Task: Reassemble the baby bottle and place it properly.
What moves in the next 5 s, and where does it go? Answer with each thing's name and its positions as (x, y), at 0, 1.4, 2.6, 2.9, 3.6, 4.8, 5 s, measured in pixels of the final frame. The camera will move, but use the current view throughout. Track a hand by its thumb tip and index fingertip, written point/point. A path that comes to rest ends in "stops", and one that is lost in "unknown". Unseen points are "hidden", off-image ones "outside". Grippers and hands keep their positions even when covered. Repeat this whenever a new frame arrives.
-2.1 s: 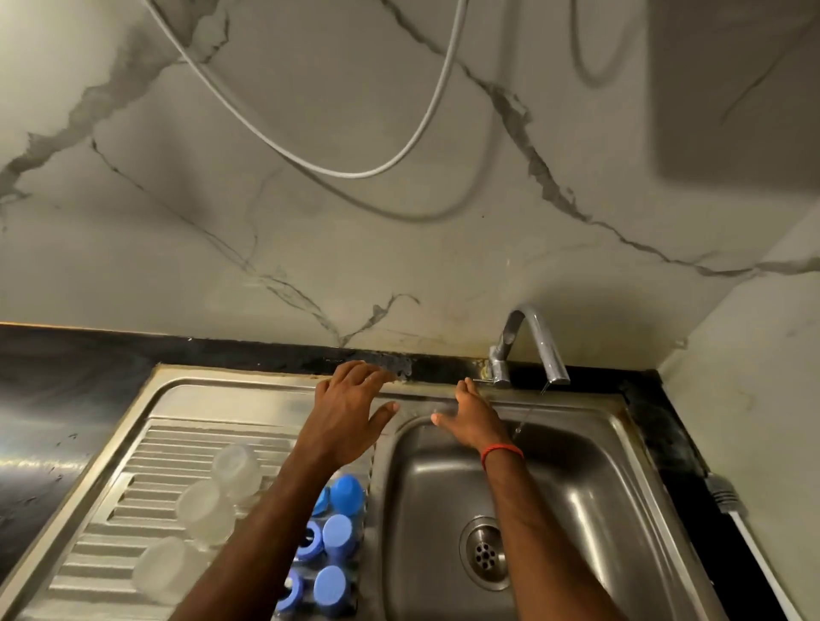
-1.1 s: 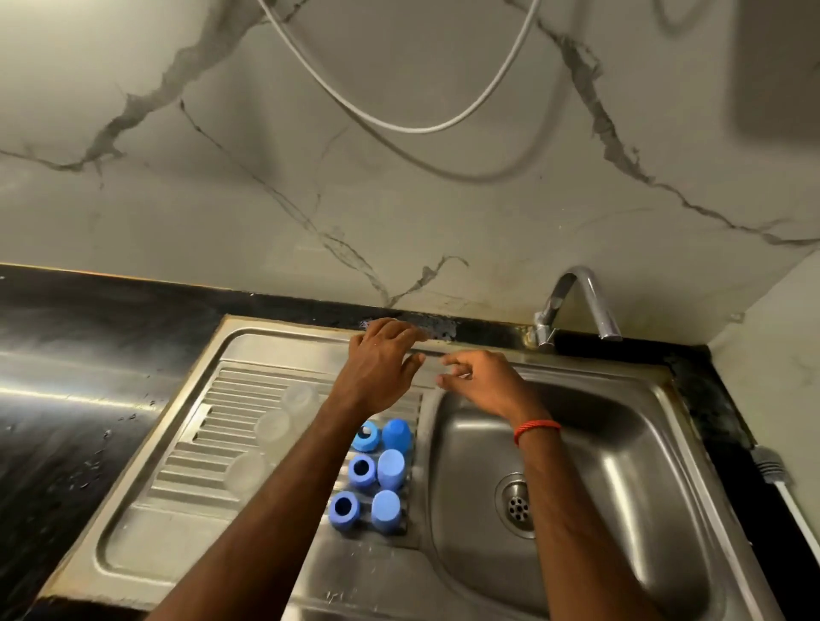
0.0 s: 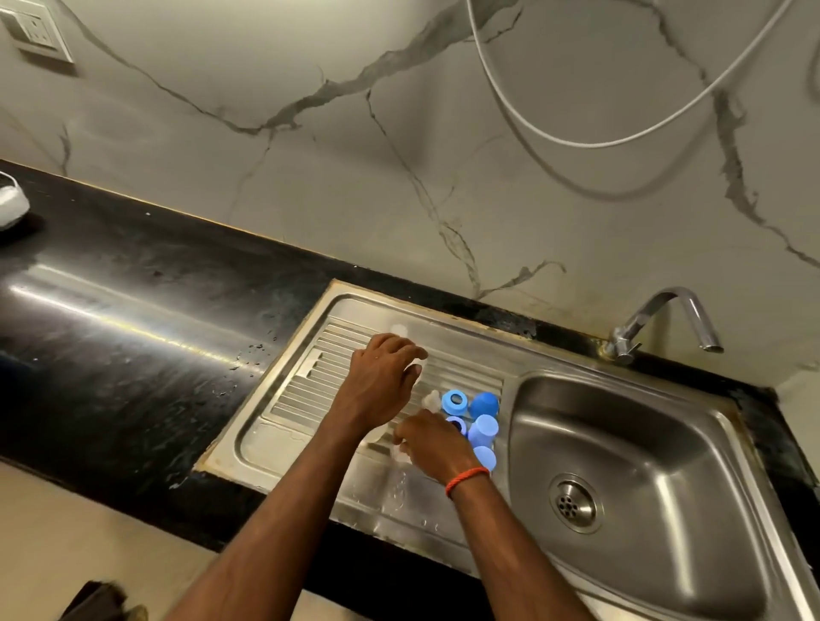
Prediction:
periwinkle blue screw ring: hidden (427, 462) (420, 371) (411, 369) (411, 371) (429, 374) (435, 376)
clear silicone nipple: hidden (406, 370) (427, 377) (417, 377) (422, 377) (449, 386) (456, 384)
left hand: (417, 364)/(425, 351) (398, 378)/(393, 366) (407, 356)/(414, 358) (416, 360)/(421, 354) (406, 353)/(413, 354) (415, 351)/(440, 369) (412, 353)/(432, 373)
right hand: (409, 436)/(400, 437) (438, 456)/(437, 453) (418, 383)/(430, 365) (420, 374)/(423, 371) (427, 373)/(433, 380) (444, 387)/(450, 373) (453, 388)/(456, 375)

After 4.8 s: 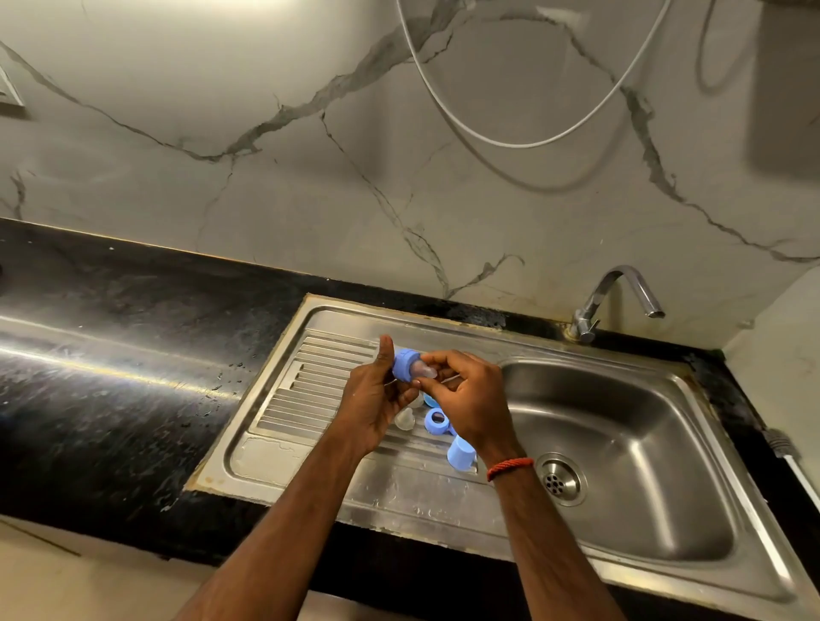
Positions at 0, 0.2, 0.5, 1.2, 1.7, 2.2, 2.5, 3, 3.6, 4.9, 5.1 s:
clear baby bottle: (355, 421) (355, 421) (355, 421) (355, 421) (357, 414) (358, 385) (385, 358) (447, 360) (469, 368) (440, 376) (428, 374)
periwinkle blue screw ring: (405, 365) (411, 366) (415, 366) (417, 372) (410, 374) (410, 374) (428, 367) (473, 367) (492, 368) (471, 373) (461, 372)
clear silicone nipple: (424, 371) (430, 370) (436, 369) (436, 376) (429, 376) (430, 375) (448, 368) (491, 368) hidden (493, 373) (482, 373)
left hand: (389, 342)/(414, 358) (387, 346)/(408, 364) (405, 357)/(419, 367) (362, 363)/(364, 369) (375, 403)/(356, 387) (350, 360)/(342, 350) (359, 340)/(368, 342) (409, 337)/(414, 349) (428, 346)/(435, 351) (402, 346)/(404, 353) (392, 345)/(400, 360)
right hand: (419, 373)/(423, 359) (427, 374)/(429, 361) (429, 376)/(432, 353) (428, 378)/(434, 367) (423, 376)/(421, 359) (423, 379)/(418, 361) (441, 378)/(436, 354) (473, 386)/(479, 356) (497, 347)/(495, 373) (465, 379)/(468, 342) (456, 393)/(458, 348)

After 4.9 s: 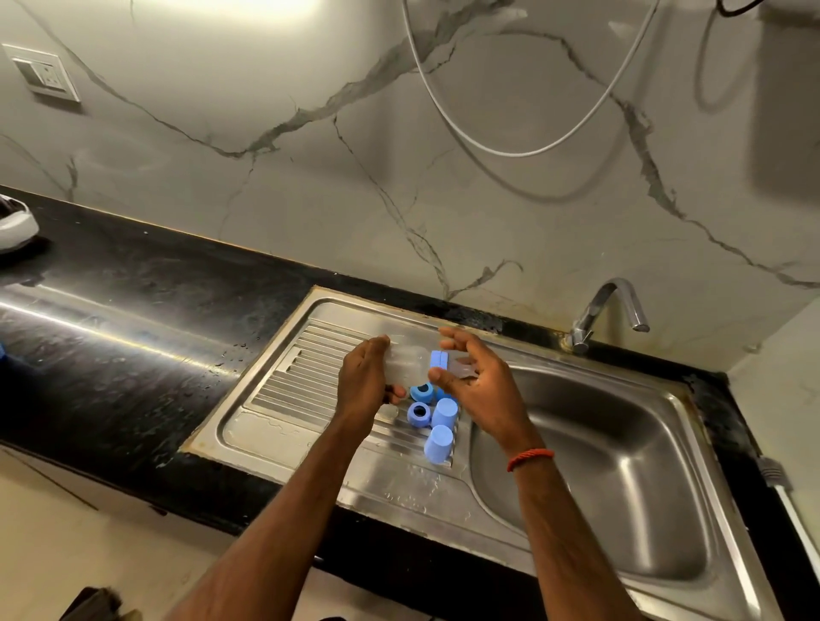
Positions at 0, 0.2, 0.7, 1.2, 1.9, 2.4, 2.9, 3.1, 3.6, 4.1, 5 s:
clear baby bottle: (406, 365) (397, 363) (403, 356) (379, 376) (362, 401) (365, 393) (369, 380) (371, 379) (369, 375) (366, 381) (236, 367)
periwinkle blue screw ring: (438, 366) (427, 364) (437, 359) (409, 366) (378, 390) (380, 381) (384, 370) (383, 371) hidden hidden hidden
periwinkle blue bottle cap: (438, 443) (438, 443) (438, 443) (438, 443) (436, 447) (435, 412) (409, 359) (405, 362) (403, 359) (399, 367) (252, 333)
clear silicone nipple: (459, 368) (447, 367) (457, 362) (424, 359) (388, 379) (391, 373) hidden hidden hidden hidden hidden
left hand: (380, 337)/(384, 344) (371, 335)/(380, 350) (378, 331)/(384, 333) (403, 388)/(398, 345) (376, 419)/(374, 380) (376, 408)/(374, 373) (383, 398)/(381, 361) (385, 397)/(384, 357) (387, 391)/(380, 348) (389, 393)/(383, 354) (250, 363)/(244, 329)
right hand: (431, 371)/(439, 337) (421, 383)/(426, 341) (433, 374)/(441, 341) (406, 383)/(412, 348) (424, 434)/(428, 410) (437, 417)/(426, 396) (421, 368)/(409, 342) (419, 366)/(407, 341) (416, 362)/(407, 335) (409, 362)/(406, 343) (243, 342)/(251, 308)

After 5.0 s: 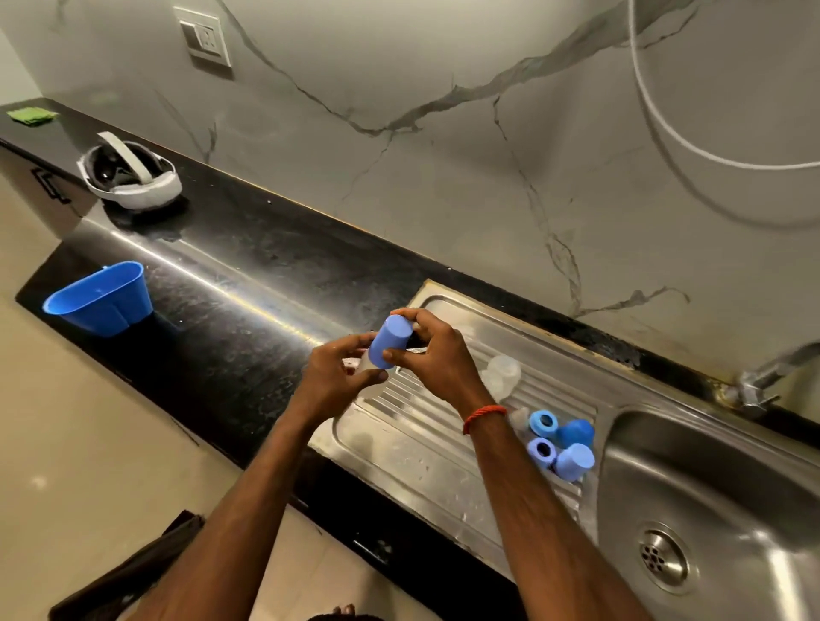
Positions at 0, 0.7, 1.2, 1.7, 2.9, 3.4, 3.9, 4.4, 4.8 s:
clear baby bottle: (369, 374) (326, 375) stops
periwinkle blue screw ring: (542, 452) (542, 452) (542, 452) (542, 452) (537, 454) (543, 435) (563, 403) (560, 394) (550, 390)
periwinkle blue bottle cap: (391, 341) (325, 341) stops
clear silicone nipple: (511, 441) (511, 441) (511, 441) (511, 441) hidden (516, 452) (550, 418) (559, 393) (560, 393)
left hand: (387, 374)/(383, 335) (325, 371)/(323, 339) (313, 342)/(302, 299) (432, 330)/(436, 314) (517, 462)/(533, 432) (510, 439)/(515, 442) (569, 432)/(550, 425) (554, 405)/(552, 380) (543, 386)/(538, 368)
right hand: (386, 354)/(396, 316) (322, 356)/(327, 324) (343, 354)/(356, 307) (479, 345)/(489, 331) (556, 460)/(550, 458) (549, 441)/(549, 426) (569, 423)/(572, 385) (562, 412)/(568, 376) (550, 410)/(566, 379)

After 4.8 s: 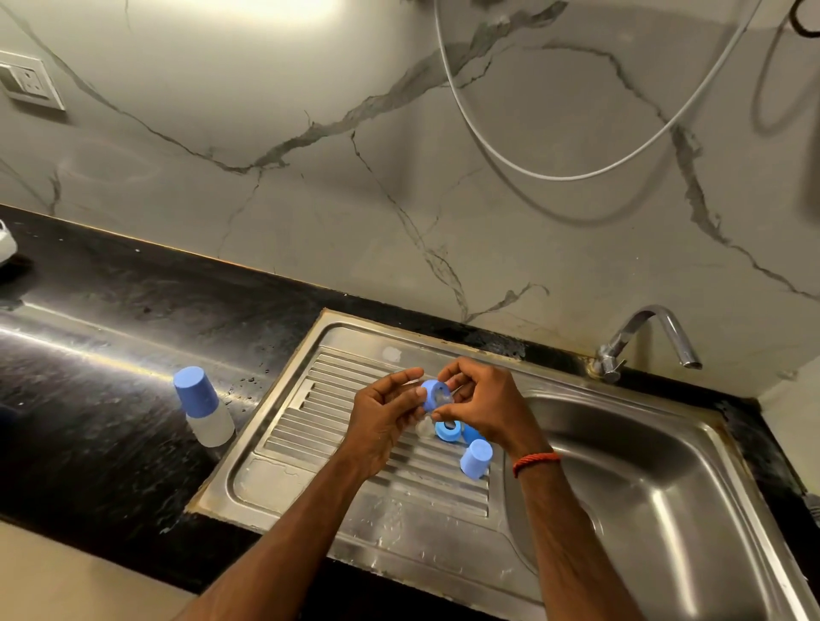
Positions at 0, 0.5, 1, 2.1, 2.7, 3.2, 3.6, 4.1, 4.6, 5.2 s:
clear baby bottle: (385, 410) (385, 410) (385, 410) (385, 410) (385, 410) (385, 410) (387, 405) (393, 373) (385, 378) (373, 396)
periwinkle blue screw ring: (433, 394) (415, 391) (398, 386) (405, 386) (416, 374) (447, 366) (450, 359) (450, 357) (419, 373) (404, 396)
clear silicone nipple: (442, 396) (425, 392) (408, 389) (418, 387) (435, 370) (448, 365) (451, 357) (456, 346) (440, 373) (428, 384)
left hand: (421, 393)/(419, 376) (427, 398)/(425, 374) (397, 389)/(403, 373) (408, 391)/(407, 374) (408, 366)/(418, 360) (390, 348)/(390, 354) (404, 424)/(387, 385) (376, 348)/(379, 354) (362, 355)/(365, 372) (344, 370)/(353, 378)
right hand: (432, 413)/(442, 382) (427, 394)/(433, 392) (414, 392)/(422, 391) (421, 390)/(422, 373) (419, 391)/(428, 358) (438, 384)/(459, 358) (441, 372)/(454, 347) (442, 362)/(453, 336) (424, 392)/(425, 356) (415, 369)/(416, 404)

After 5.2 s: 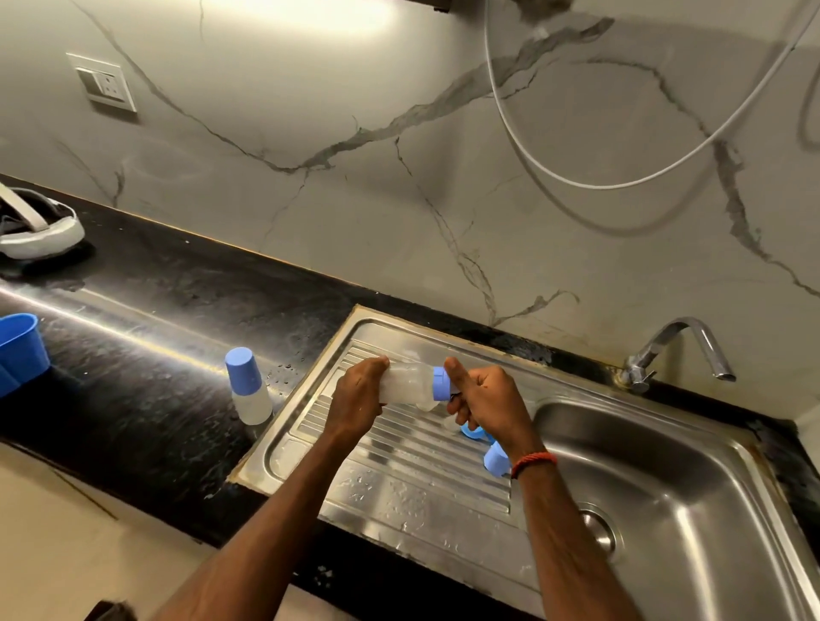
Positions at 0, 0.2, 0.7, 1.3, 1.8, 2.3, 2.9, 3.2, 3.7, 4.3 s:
clear baby bottle: (407, 384) (404, 383) (412, 382) (422, 385) (424, 385) (433, 383) (418, 403) (409, 390) (407, 386) (407, 380)
periwinkle blue screw ring: (441, 383) (437, 380) (445, 381) (455, 388) (455, 382) (467, 381) (450, 401) (440, 383) (435, 380) hidden
periwinkle blue bottle cap: (497, 458) (497, 458) (497, 458) (497, 458) (497, 458) (497, 458) (496, 456) (497, 389) (462, 379) (459, 371)
clear silicone nipple: (462, 375) (458, 378) hidden hidden (477, 386) (488, 381) (467, 402) (460, 381) hidden hidden
left hand: (381, 358)/(389, 365) (375, 359)/(380, 365) (385, 357)/(389, 361) (394, 364)/(399, 363) (401, 363)/(406, 370) (423, 371)/(414, 359) (402, 389)/(403, 379) (385, 374)/(392, 374) (381, 366)/(390, 371) (395, 373)/(395, 363)
right hand: (451, 359)/(449, 394) (446, 365)/(450, 342) (455, 362)/(449, 374) (451, 364)/(456, 387) (450, 395)/(451, 362) (468, 383)/(472, 354) (493, 463)/(488, 440) (506, 391)/(508, 374) (475, 392)/(475, 360) (477, 371)/(473, 354)

